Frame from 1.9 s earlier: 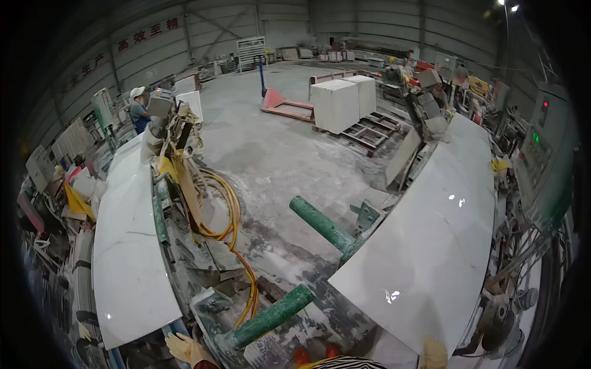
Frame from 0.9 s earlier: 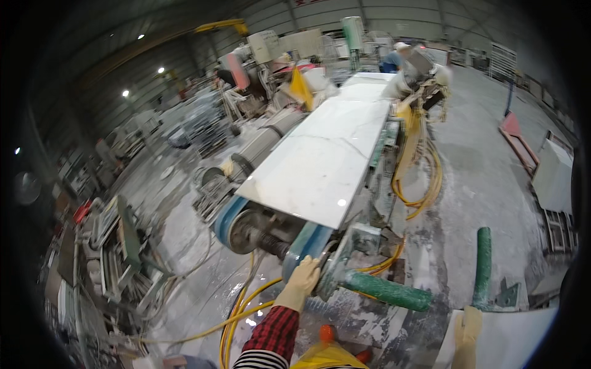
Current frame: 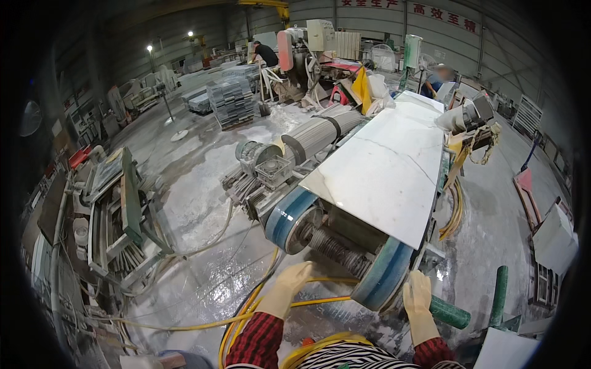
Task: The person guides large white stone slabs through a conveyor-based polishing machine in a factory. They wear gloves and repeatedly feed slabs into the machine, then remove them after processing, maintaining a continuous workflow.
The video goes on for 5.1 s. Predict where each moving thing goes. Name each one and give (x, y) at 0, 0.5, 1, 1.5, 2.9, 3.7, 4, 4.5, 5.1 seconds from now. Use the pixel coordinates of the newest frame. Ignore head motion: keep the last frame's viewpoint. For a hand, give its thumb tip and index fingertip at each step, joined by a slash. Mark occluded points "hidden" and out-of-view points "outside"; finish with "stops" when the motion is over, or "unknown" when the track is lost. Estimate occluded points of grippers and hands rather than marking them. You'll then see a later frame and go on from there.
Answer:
white marble slab with dark veins: (386, 164) (390, 162) (393, 160) (393, 155) (382, 153) stops
left hand: (311, 267)/(311, 262) (278, 247)/(278, 241) (291, 221)/(291, 214) (307, 208)/(308, 196) (313, 205)/(316, 194) (311, 200)/(312, 194) (315, 195)/(315, 187) (312, 200)/(314, 188) (311, 201)/(312, 190)
right hand: (409, 286)/(413, 276) (400, 244)/(410, 233) (398, 247)/(406, 237) (399, 242)/(405, 235) (402, 252)/(410, 243) (405, 246)/(410, 243) (408, 245)/(416, 234) (412, 242)/(418, 232) (413, 243)/(419, 233)

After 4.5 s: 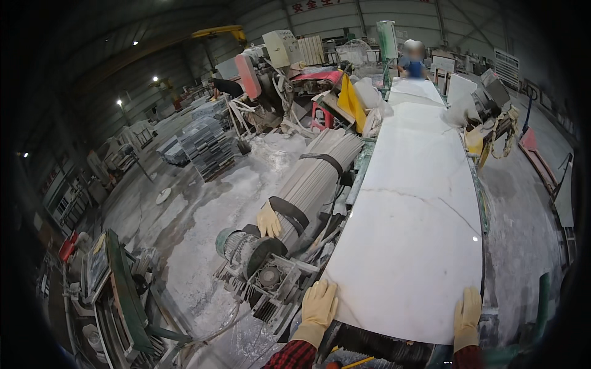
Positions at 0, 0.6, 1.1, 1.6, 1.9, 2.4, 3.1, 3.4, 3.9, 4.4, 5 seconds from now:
white marble slab with dark veins: (417, 210) (415, 211) (413, 212) (418, 218) (422, 217) (421, 219) (422, 218) (421, 217) (418, 219) (417, 218) (420, 223)
left hand: (337, 299)/(335, 284) (336, 302)/(334, 288) (334, 303)/(332, 290) (331, 305)/(330, 293) (329, 307)/(328, 296) (330, 308)/(329, 294) (338, 296)/(332, 280) stops
right hand: (462, 305)/(468, 292) (463, 306)/(469, 294) (464, 307)/(469, 295) (461, 309)/(468, 297) (459, 308)/(466, 297) (460, 311)/(466, 300) (458, 313)/(465, 301) (462, 313)/(465, 303) (462, 315)/(465, 305) (462, 316)/(465, 306) (463, 318)/(465, 310)

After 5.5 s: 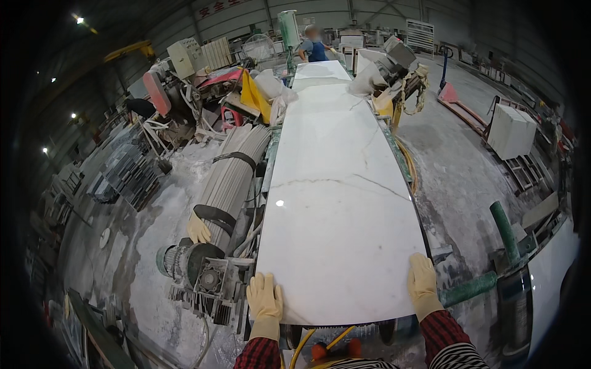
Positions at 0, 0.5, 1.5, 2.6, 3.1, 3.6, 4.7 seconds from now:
white marble slab with dark veins: (336, 192) (335, 194) (330, 190) (331, 191) (331, 191) (331, 197) (348, 206)
right hand: (414, 268)/(413, 260) (415, 268)/(414, 259) (407, 244)/(407, 231) (411, 247)/(411, 235) (411, 249)/(411, 236) (419, 295)/(423, 282) (420, 326)/(426, 315)

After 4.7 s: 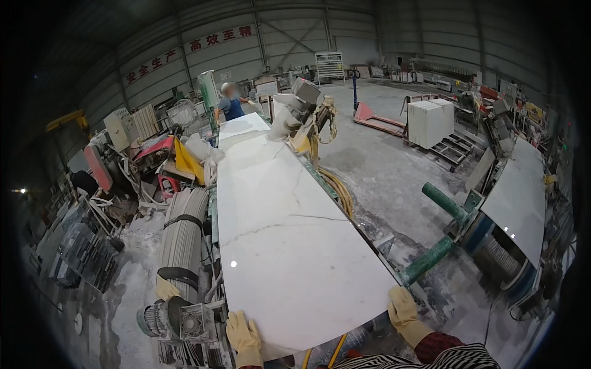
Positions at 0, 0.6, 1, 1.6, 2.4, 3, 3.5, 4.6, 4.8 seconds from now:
white marble slab with dark veins: (286, 231) (300, 218) (303, 218) (290, 234) (282, 224) (279, 228) stops
left hand: (252, 323)/(239, 313) (248, 325)/(238, 316) (248, 327)/(237, 316) (255, 357)/(248, 341) (256, 318)/(246, 306) (257, 319)/(248, 307) (257, 321)/(247, 309) stops
right hand: (393, 303)/(393, 292) (389, 306)/(391, 294) (389, 308)/(392, 295) (399, 309)/(400, 297) (362, 269)/(360, 258) (364, 270)/(363, 260) (364, 272)/(362, 262) (368, 275)/(365, 264) (368, 275)/(365, 264)

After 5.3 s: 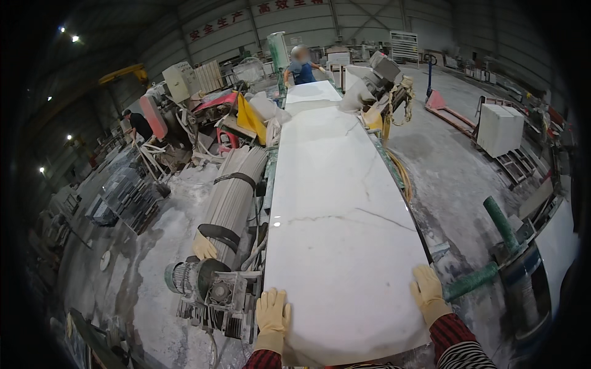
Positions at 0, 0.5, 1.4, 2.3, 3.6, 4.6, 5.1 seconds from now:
white marble slab with dark veins: (334, 215) (337, 219) (375, 230) (372, 231) (358, 226) stops
left hand: (289, 306)/(282, 293) (291, 307)/(285, 295) (277, 331)/(272, 317) (287, 337)/(281, 321) (294, 298)/(287, 285) (295, 302)/(288, 290) (295, 304)/(287, 291)
right hand: (415, 284)/(417, 271) (431, 326)/(439, 311) (431, 337)/(437, 328) (436, 342)/(441, 332) (423, 347)/(441, 332) (424, 350)/(443, 334) (423, 351)/(442, 336)

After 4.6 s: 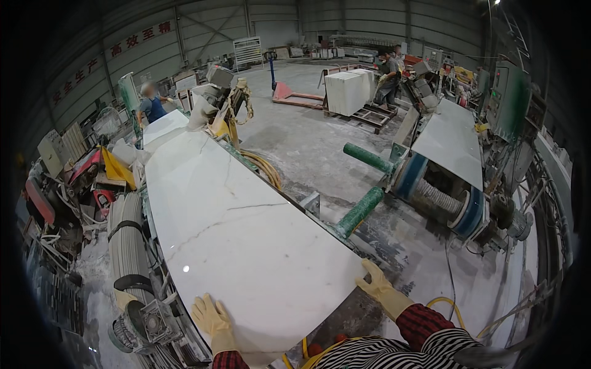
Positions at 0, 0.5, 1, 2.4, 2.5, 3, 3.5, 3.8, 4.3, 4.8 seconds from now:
left hand: (218, 304)/(205, 296) (219, 306)/(206, 298) (219, 307)/(207, 299) (222, 312)/(209, 304) (222, 312)/(209, 304) (223, 313)/(209, 306) (224, 315)/(210, 307) (225, 316)/(211, 308) (226, 319)/(212, 310) (228, 320)/(213, 312)
right hand: (356, 281)/(364, 261) (357, 283)/(365, 262) (358, 284)/(366, 264) (362, 288)/(369, 269) (362, 289)/(369, 269) (363, 290)/(371, 270) (365, 291)/(371, 272) (365, 292)/(372, 273) stops

